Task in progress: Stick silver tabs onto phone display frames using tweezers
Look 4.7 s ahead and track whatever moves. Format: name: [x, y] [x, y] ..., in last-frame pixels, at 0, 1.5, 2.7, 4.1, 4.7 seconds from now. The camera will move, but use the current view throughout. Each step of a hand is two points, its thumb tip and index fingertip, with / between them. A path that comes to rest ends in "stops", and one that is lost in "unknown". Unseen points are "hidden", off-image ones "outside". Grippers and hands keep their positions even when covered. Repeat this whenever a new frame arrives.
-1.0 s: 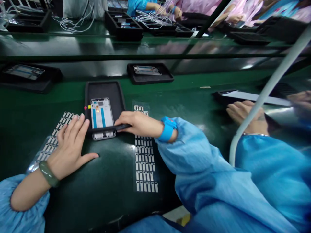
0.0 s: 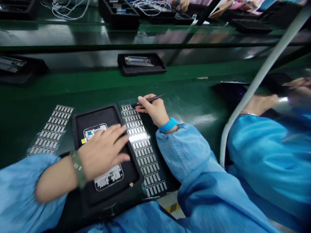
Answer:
black tweezers: [151, 100] [132, 110] [108, 116] [108, 117] [108, 109]
small silver tab: hidden [110, 123] [91, 131] [91, 131] hidden
left hand: [129, 157]/[129, 137] [113, 127]/[110, 133] [89, 146]/[90, 137] [88, 146]/[94, 135] [90, 145]/[95, 133]
right hand: [138, 96]/[143, 100] [117, 108]/[118, 108] [92, 118]/[96, 119] [91, 122]/[94, 120] [91, 112]/[96, 107]

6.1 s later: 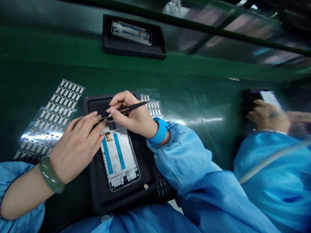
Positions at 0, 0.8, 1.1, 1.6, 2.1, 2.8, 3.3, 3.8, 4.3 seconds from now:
black tweezers: [127, 109] [116, 119] [127, 109] [133, 106] [126, 113] [125, 116] [119, 108] [123, 108] [133, 104]
left hand: [102, 134]/[107, 120] [108, 143]/[107, 123] [108, 144]/[109, 121] [107, 143]/[109, 122] [107, 144]/[108, 121] [107, 144]/[108, 122] [107, 144]/[107, 122] [107, 144]/[107, 122] [107, 140]/[110, 122]
right hand: [109, 111]/[112, 106] [108, 117]/[101, 116] [111, 112]/[110, 107] [112, 109]/[116, 105] [109, 113]/[110, 111] [108, 115]/[108, 114] [106, 109]/[104, 109] [108, 109]/[105, 108] [114, 107]/[111, 106]

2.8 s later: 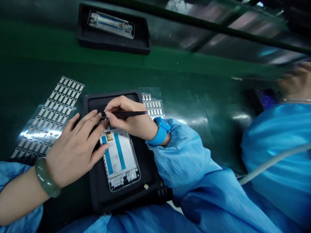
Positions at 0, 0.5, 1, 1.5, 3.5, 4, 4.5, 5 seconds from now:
black foam tray: [121, 153] [121, 153] [121, 153] [121, 153] [183, 34] [193, 34] stops
phone display frame with blue strips: [120, 153] [120, 153] [120, 153] [120, 153] [177, 28] [182, 29] stops
black tweezers: [126, 115] [120, 107] [124, 106] [134, 102] [203, 53] [187, 65] [183, 84] [177, 85]
black foam tray: hidden hidden hidden hidden hidden hidden [107, 145] [125, 157]
phone display frame with blue strips: hidden hidden hidden hidden hidden hidden [97, 145] [114, 160]
right hand: [108, 114]/[108, 113] [106, 107]/[104, 108] [108, 108]/[105, 106] [114, 105]/[112, 104] [195, 52]/[196, 52] [182, 65]/[177, 68] [174, 76]/[172, 81] [165, 81]/[167, 85]

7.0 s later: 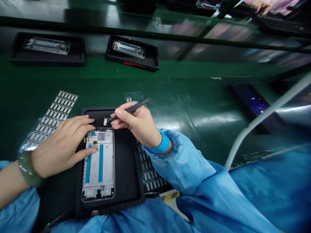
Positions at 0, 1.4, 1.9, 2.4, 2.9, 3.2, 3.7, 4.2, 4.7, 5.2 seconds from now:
black tweezers: [130, 110] [118, 117] [118, 117] [118, 118] [120, 107] [117, 113] [116, 117] stops
small silver tab: [106, 121] [97, 130] [97, 130] [98, 130] hidden hidden hidden hidden hidden hidden
right hand: [115, 111]/[117, 112] [100, 119]/[104, 119] [100, 120]/[104, 119] [99, 122]/[103, 120] [102, 111]/[105, 107] [101, 118]/[101, 113] [101, 120]/[100, 117] [101, 122]/[98, 122] [99, 121]/[99, 120] [98, 121]/[99, 120]

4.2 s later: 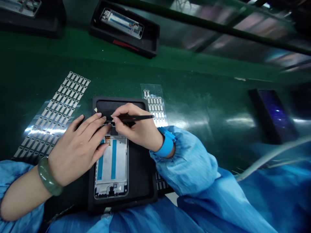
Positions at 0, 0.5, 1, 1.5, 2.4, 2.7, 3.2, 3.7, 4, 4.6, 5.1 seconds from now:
black tweezers: [132, 118] [133, 116] [133, 116] [132, 116] [126, 116] [132, 114] [131, 115] [130, 118] [136, 120] [135, 143] [136, 126]
right hand: [115, 119]/[113, 119] [114, 118]/[114, 116] [113, 117]/[114, 116] [113, 118]/[114, 117] [110, 116]/[110, 115] [114, 116]/[115, 115] [113, 117]/[113, 117] [114, 118]/[113, 118] [116, 118]/[115, 117] [117, 131]/[109, 129] [117, 126]/[114, 123]

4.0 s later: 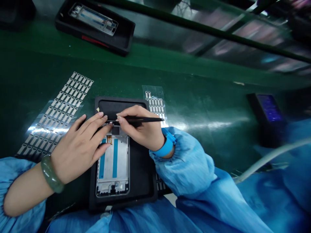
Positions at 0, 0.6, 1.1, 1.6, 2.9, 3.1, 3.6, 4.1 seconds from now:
black tweezers: [138, 120] [136, 143] [138, 126] [135, 122] [132, 121] [137, 124] [138, 122] [145, 116]
right hand: [119, 118]/[118, 117] [119, 131]/[112, 128] [119, 126]/[117, 123] [116, 122]/[114, 119] [116, 120]/[113, 119] [117, 122]/[117, 118] [117, 122]/[117, 118] [120, 118]/[120, 115]

